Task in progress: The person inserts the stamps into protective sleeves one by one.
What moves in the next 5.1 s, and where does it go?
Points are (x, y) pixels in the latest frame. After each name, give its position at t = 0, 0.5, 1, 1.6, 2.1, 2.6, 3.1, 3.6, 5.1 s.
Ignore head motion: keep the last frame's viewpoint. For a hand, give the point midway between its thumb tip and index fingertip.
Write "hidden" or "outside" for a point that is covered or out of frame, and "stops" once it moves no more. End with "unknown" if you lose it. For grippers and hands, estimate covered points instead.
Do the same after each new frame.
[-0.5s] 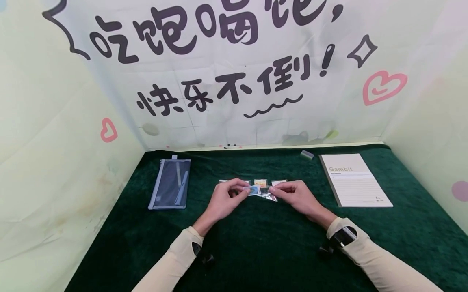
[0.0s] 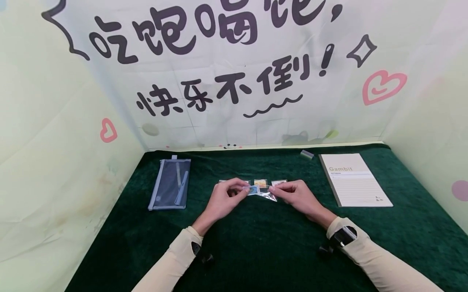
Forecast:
blue postage stamp: (252, 191) (252, 192) (254, 195) (259, 198) (261, 197) (261, 196) stops
left hand: (250, 189) (251, 191) (253, 194) (258, 197) stops

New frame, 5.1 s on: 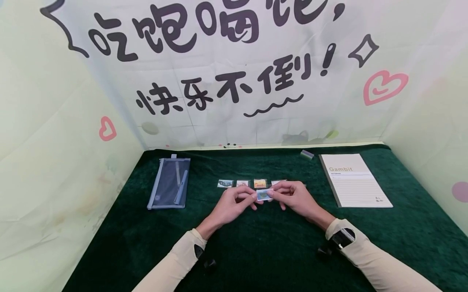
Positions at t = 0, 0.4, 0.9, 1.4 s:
blue postage stamp: (264, 195) (264, 196) (261, 196) (235, 184)
clear plastic stamp sleeve: (265, 195) (265, 196) (263, 196) (236, 183)
left hand: (259, 197) (259, 197) (256, 195) (228, 184)
right hand: (271, 192) (270, 194) (267, 194) (240, 179)

